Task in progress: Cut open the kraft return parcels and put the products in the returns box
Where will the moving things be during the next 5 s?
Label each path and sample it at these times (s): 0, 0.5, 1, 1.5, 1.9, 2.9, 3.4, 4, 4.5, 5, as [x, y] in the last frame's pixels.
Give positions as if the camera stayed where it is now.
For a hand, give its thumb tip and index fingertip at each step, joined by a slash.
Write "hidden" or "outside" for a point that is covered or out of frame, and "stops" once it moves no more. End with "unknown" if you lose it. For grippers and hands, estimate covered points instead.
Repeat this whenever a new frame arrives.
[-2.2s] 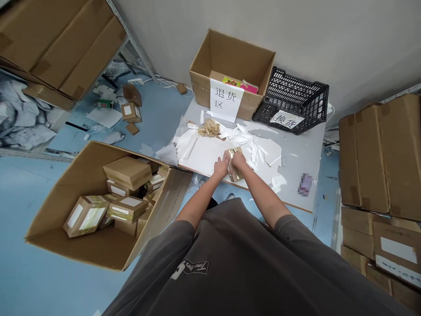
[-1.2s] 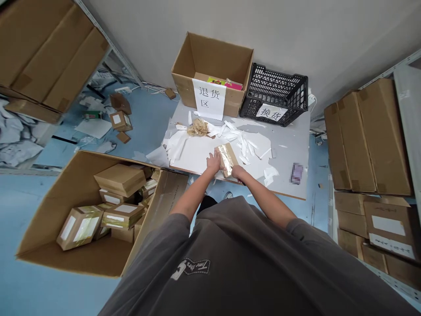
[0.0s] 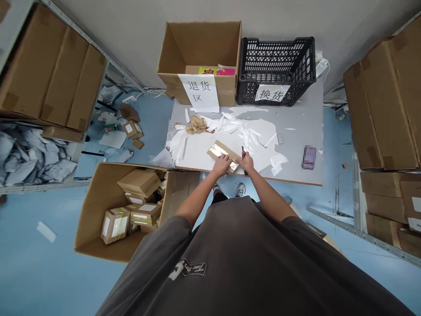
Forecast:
red and black utility knife: [243, 154] [251, 176] [249, 180] [246, 171] [243, 168] [241, 154] [243, 159] [245, 165] [243, 167] [246, 179]
left hand: [227, 170]/[232, 161] [226, 173]/[230, 162] [228, 174]/[229, 158] [230, 163]/[229, 152] [230, 162]/[228, 154] [220, 165]/[218, 156] [216, 170]/[223, 171] [225, 169]/[229, 163] [228, 172]/[230, 158] [229, 171]/[231, 155]
right hand: [235, 160]/[242, 156] [242, 167]/[242, 170] [237, 171]/[239, 176] [245, 168]/[245, 174] [240, 169]/[243, 168] [232, 153]/[240, 150] unknown

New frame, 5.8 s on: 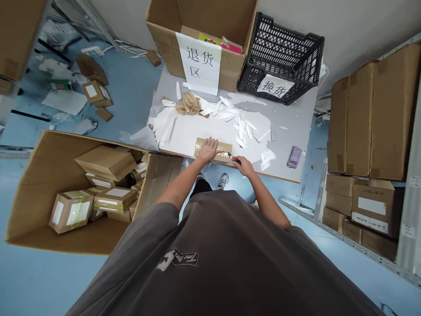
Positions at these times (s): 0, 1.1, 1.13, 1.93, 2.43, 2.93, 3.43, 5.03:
small taped kraft parcel box: [214, 151] [212, 152] [213, 151] [206, 145] [206, 149] [202, 148] [202, 148] [209, 149]
red and black utility knife: [236, 161] [246, 154] [245, 154] [220, 135] [220, 150] [248, 158] stops
left hand: [222, 150]/[218, 141] [221, 150]/[217, 142] [221, 150]/[217, 142] [200, 147]/[198, 141] [198, 153]/[201, 145] [200, 155]/[199, 148] [200, 155]/[198, 150] [209, 170]/[203, 148]
right hand: [233, 162]/[233, 160] [243, 155]/[243, 155] [243, 155]/[243, 155] [212, 135]/[219, 135] [214, 143]/[221, 144] [249, 152]/[247, 154] [227, 152]/[231, 145] [208, 151]/[206, 144]

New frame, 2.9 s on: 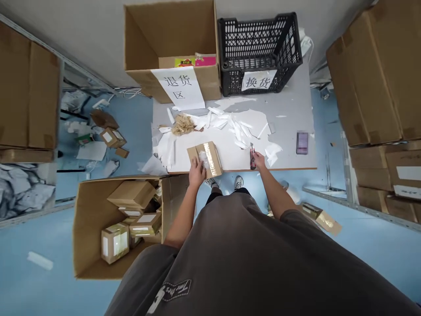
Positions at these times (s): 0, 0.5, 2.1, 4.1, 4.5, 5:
small taped kraft parcel box: [206, 161] [206, 161] [214, 160] [199, 162] [196, 157] [187, 160]
white foam wrapping sheet: [203, 159] [203, 159] [203, 159] [189, 168] [187, 164] [170, 164]
left hand: [206, 168]/[203, 162] [205, 169]/[203, 164] [218, 179]/[207, 161] unknown
right hand: [252, 151]/[251, 154] [230, 158]/[233, 150] [212, 163]/[208, 156] [190, 162]/[182, 154] [189, 158]/[185, 153] [179, 154]/[182, 145]

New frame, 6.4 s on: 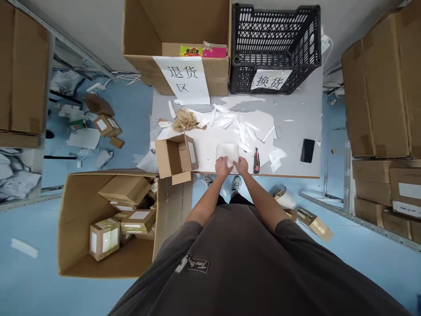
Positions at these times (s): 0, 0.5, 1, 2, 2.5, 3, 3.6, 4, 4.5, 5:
white foam wrapping sheet: [227, 154] [216, 158] [222, 153] [217, 155] [228, 156] stops
flat tan product box with colorful logo: hidden hidden hidden [229, 159] [228, 157] [232, 156] [229, 135] [230, 129] [238, 125] [237, 128]
left hand: [230, 164]/[226, 156] [201, 171]/[200, 168] [213, 176]/[214, 164] [221, 174]/[222, 167] [225, 165]/[221, 160] unknown
right hand: [234, 162]/[236, 160] [222, 164]/[228, 155] [222, 161]/[226, 153] [243, 156]/[241, 154] [234, 165]/[234, 156] [236, 162]/[239, 154] [233, 149]/[238, 141] [239, 147]/[242, 134] [246, 149]/[251, 137] [254, 148]/[257, 130]

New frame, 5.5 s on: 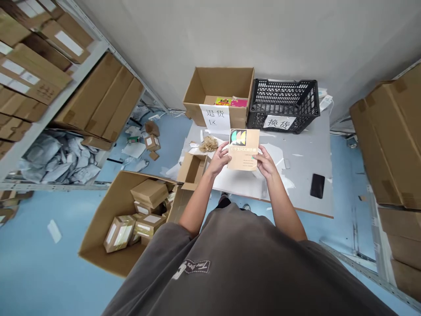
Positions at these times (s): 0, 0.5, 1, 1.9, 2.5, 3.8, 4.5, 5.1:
small taped kraft parcel box: [193, 169] [193, 169] [193, 169] [193, 169] [193, 169] [201, 171] [287, 198] outside
white foam wrapping sheet: [238, 183] [238, 183] [238, 183] [247, 178] [239, 173] [206, 168] [274, 179] [367, 294]
flat tan product box with colorful logo: [243, 149] [241, 99] [223, 99] stops
left hand: [230, 156]/[228, 141] [218, 92]/[216, 83] [220, 120]/[220, 114] [222, 182]/[223, 181] [238, 183]/[238, 175] [194, 188]/[196, 187] [259, 210]/[262, 210] [340, 306]/outside
right hand: [252, 155]/[254, 145] [237, 90]/[242, 84] [252, 117]/[254, 116] [276, 192]/[276, 190] [234, 177]/[238, 175] [202, 189]/[204, 176] [270, 218]/[281, 208] outside

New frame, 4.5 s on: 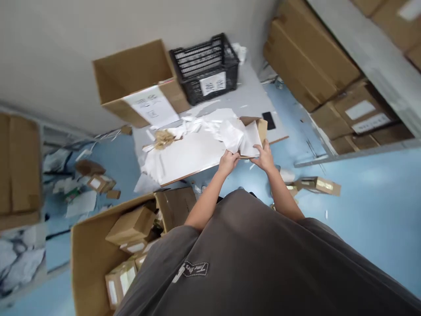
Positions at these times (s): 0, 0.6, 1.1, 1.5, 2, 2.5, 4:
small taped kraft parcel box: [251, 137] [352, 181] hidden hidden hidden hidden hidden
white foam wrapping sheet: [238, 135] [359, 171] hidden hidden hidden hidden hidden
left hand: [238, 160]/[240, 159] [319, 182]/[331, 180] [298, 165]/[305, 156] [255, 144]/[255, 127] [248, 136]/[246, 122] [261, 121]/[257, 113] [177, 181]/[165, 174]
right hand: [249, 161]/[253, 148] [332, 193]/[352, 188] [325, 173]/[342, 165] [280, 147]/[290, 130] [272, 132]/[279, 116] [271, 120]/[276, 112] [193, 160]/[184, 149]

